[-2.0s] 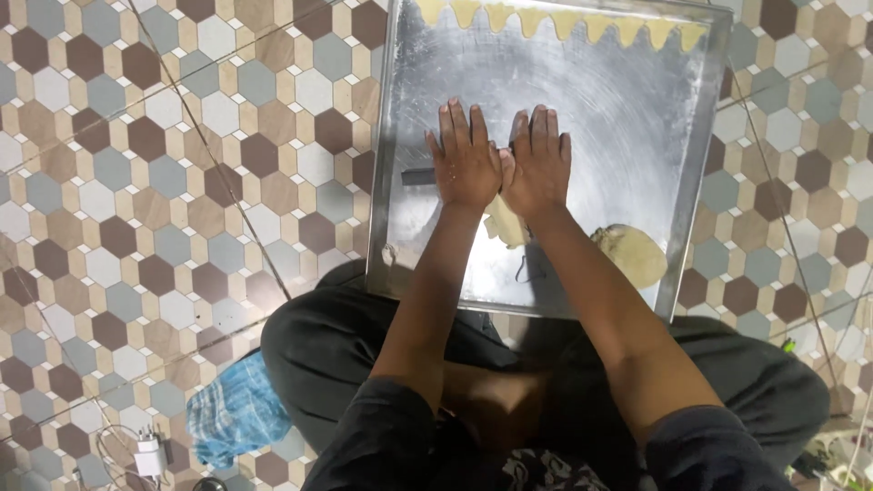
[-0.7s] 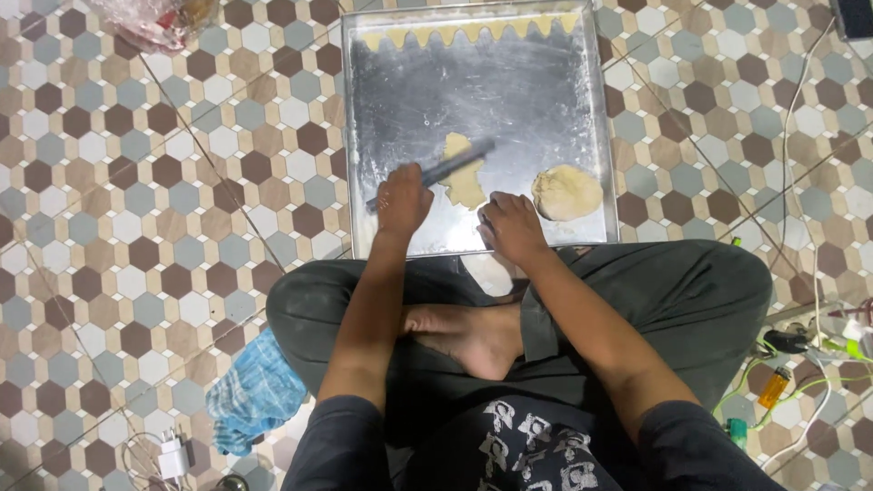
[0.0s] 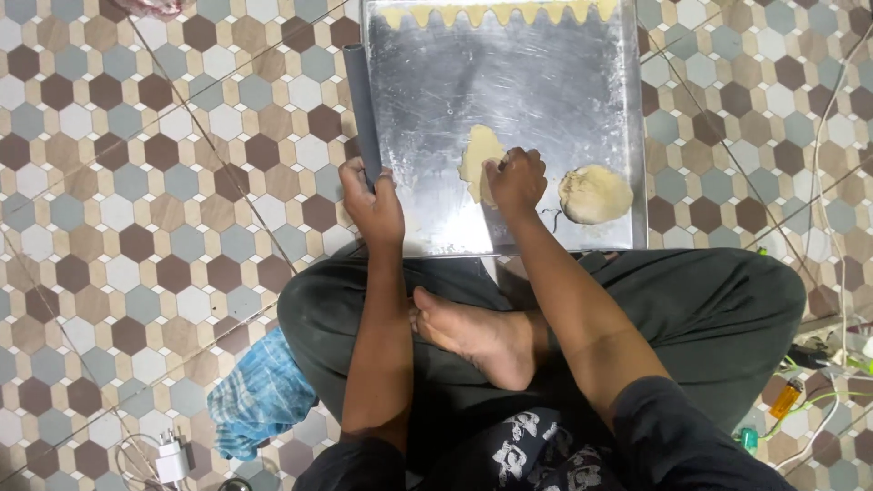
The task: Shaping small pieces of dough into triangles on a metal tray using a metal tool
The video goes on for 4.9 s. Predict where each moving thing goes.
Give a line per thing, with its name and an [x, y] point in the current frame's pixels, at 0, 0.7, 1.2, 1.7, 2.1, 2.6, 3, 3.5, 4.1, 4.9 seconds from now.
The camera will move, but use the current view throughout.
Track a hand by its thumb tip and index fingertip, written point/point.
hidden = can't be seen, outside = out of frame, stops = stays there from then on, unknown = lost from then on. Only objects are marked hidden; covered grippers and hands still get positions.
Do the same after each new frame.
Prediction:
gray pipe rolling pin: [364, 120] [362, 108] [452, 158] [432, 115] [441, 147] [484, 184] [485, 184] [482, 177] [480, 165] [483, 194]
flattened piece of dough: [482, 164] [472, 166] [476, 145] [469, 150] [469, 163] [487, 169] stops
left hand: [386, 172]/[372, 160] [384, 170]/[374, 156] [443, 165]/[447, 157] [418, 148]/[409, 132] [429, 166]/[423, 151] [478, 185]/[476, 175] [475, 177]/[467, 143] [466, 155]/[457, 126] [463, 133]/[451, 101] [461, 192]/[446, 164]
right hand: [488, 166]/[507, 163] [477, 167]/[481, 153] [532, 152]/[529, 113] [467, 183]/[491, 137] [478, 195]/[487, 153] [500, 161]/[504, 138] [495, 157]/[508, 127] [486, 134]/[504, 112] [486, 110]/[506, 88] [496, 171]/[510, 142]

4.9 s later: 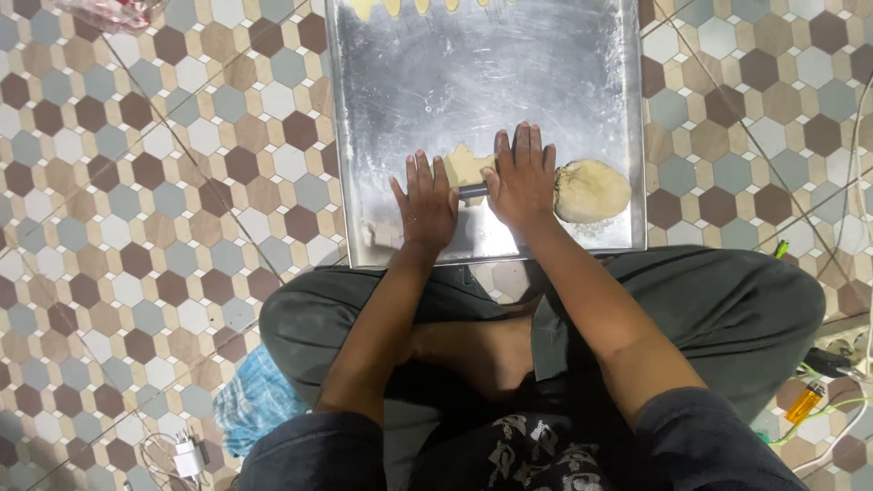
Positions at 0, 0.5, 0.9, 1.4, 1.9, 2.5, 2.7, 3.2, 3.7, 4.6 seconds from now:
gray pipe rolling pin: [476, 191] [474, 187] [475, 177] [470, 168] [470, 168] [468, 159] [467, 160] [469, 150] [470, 155] [477, 178]
left hand: [454, 189]/[436, 159] [451, 175]/[434, 148] [446, 151]/[429, 123] [442, 129]/[422, 105] [438, 125]/[415, 102] [441, 144]/[419, 118] [439, 142]/[418, 117] [440, 122]/[417, 97] [446, 137]/[424, 113] [470, 220]/[452, 175]
right hand: [485, 167]/[502, 132] [481, 153]/[503, 120] [476, 130]/[505, 94] [472, 106]/[496, 76] [467, 100]/[492, 73] [450, 139]/[462, 103] [449, 137]/[460, 101] [447, 117]/[458, 81] [451, 134]/[463, 98] [464, 215]/[483, 168]

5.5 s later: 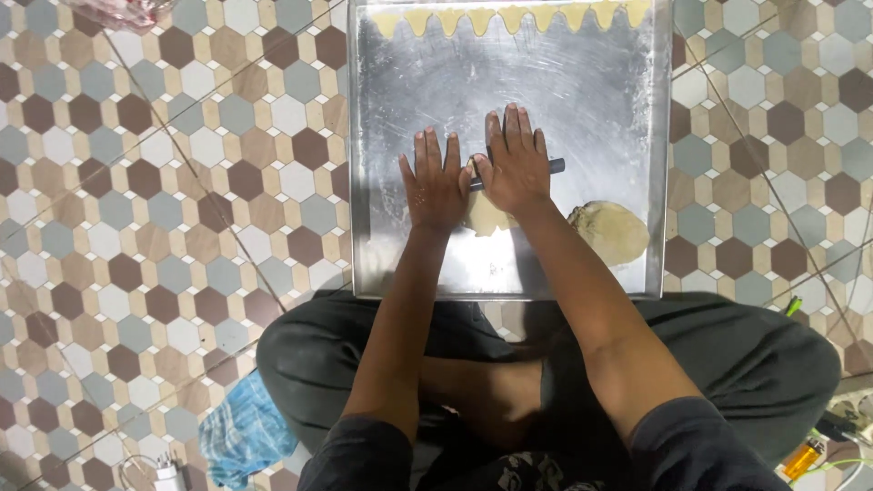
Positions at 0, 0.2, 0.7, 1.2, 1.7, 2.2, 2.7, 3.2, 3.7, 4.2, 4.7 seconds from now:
gray pipe rolling pin: [490, 179] [485, 175] [484, 157] [484, 160] [488, 180] [488, 205] [489, 208] [482, 191] [475, 184] [478, 186] [480, 202]
left hand: [468, 168]/[451, 134] [461, 149]/[444, 118] [457, 116]/[434, 86] [453, 128]/[436, 92] [464, 184]/[448, 149] [477, 236]/[448, 192] [471, 212]/[451, 177] [463, 164]/[439, 134] [484, 145]/[461, 112] [481, 133]/[455, 103] [485, 181]/[463, 151]
right hand: [475, 159]/[493, 114] [469, 144]/[494, 97] [468, 106]/[502, 66] [470, 117]/[505, 73] [476, 168]/[502, 131] [485, 238]/[497, 190] [489, 244]/[497, 200] [499, 173]/[517, 139] [492, 153]/[501, 114] [489, 142]/[504, 98] [493, 183]/[516, 149]

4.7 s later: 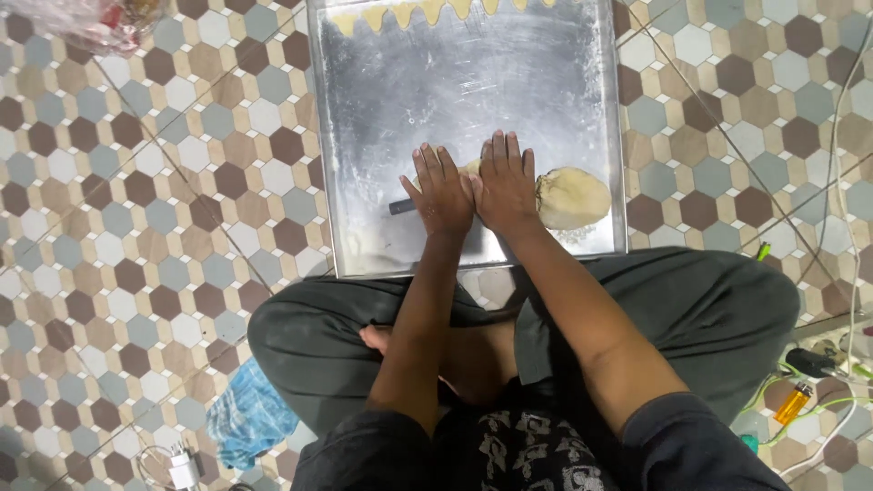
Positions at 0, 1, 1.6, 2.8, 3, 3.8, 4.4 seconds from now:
gray pipe rolling pin: [460, 194] [453, 181] [456, 175] [455, 198] [451, 190] [449, 176] [451, 189]
left hand: [464, 174]/[439, 148] [457, 154]/[433, 123] [451, 137]/[428, 109] [451, 207]/[421, 180] [438, 186]/[416, 157] [432, 138]/[409, 107] [443, 184]/[421, 157]
right hand: [469, 174]/[486, 140] [461, 147]/[473, 105] [457, 135]/[473, 92] [460, 191]/[485, 152] [458, 165]/[474, 126] [444, 129]/[473, 88] [458, 173]/[471, 135]

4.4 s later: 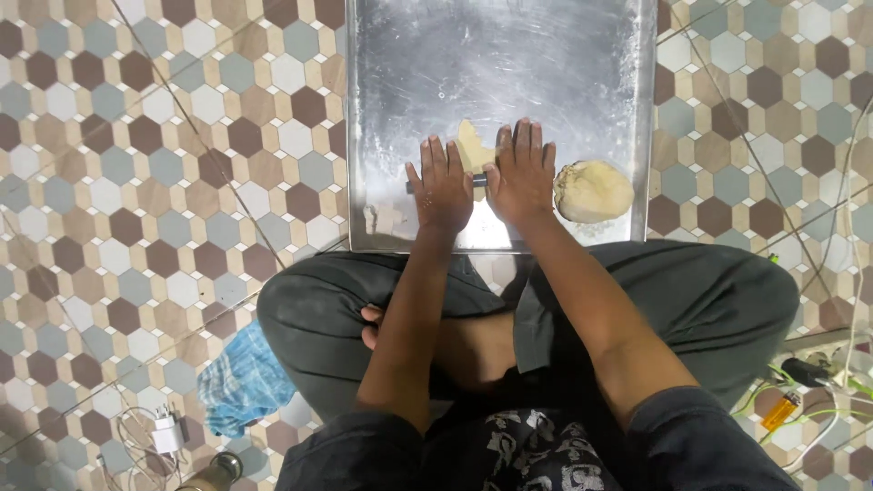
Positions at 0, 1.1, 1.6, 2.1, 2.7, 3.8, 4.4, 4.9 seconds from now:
left hand: [468, 175]/[450, 143] [472, 189]/[454, 154] [465, 131]/[441, 96] [459, 135]/[435, 97] [461, 180]/[440, 151] [442, 115]/[412, 93] [457, 144]/[437, 110] [463, 174]/[442, 142]
right hand: [488, 165]/[507, 127] [485, 189]/[507, 150] [476, 124]/[507, 82] [474, 122]/[509, 83] [489, 178]/[515, 148] [480, 119]/[510, 83] [488, 141]/[515, 106] [493, 180]/[518, 149]

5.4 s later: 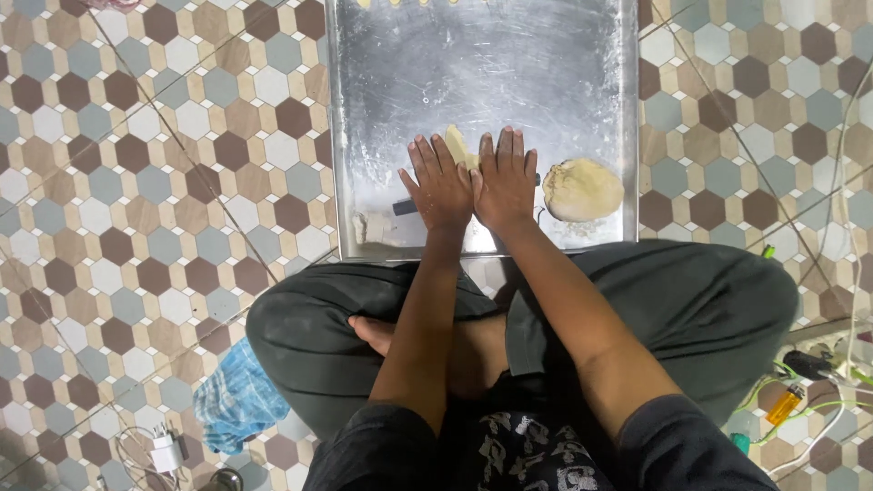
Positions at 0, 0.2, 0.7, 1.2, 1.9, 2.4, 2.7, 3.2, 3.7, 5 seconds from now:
left hand: [463, 165]/[435, 138] [459, 147]/[432, 118] [457, 130]/[426, 105] [471, 177]/[448, 144] [464, 177]/[436, 150] [455, 127]/[427, 101] [462, 143]/[439, 115] [472, 183]/[447, 156] [461, 169]/[435, 143] [464, 189]/[440, 163]
right hand: [472, 171]/[487, 135] [471, 151]/[484, 114] [464, 131]/[488, 95] [475, 178]/[494, 141] [471, 180]/[489, 141] [459, 128]/[480, 85] [464, 139]/[484, 96] [475, 175]/[501, 141] [467, 158]/[486, 123] [475, 184]/[495, 147]

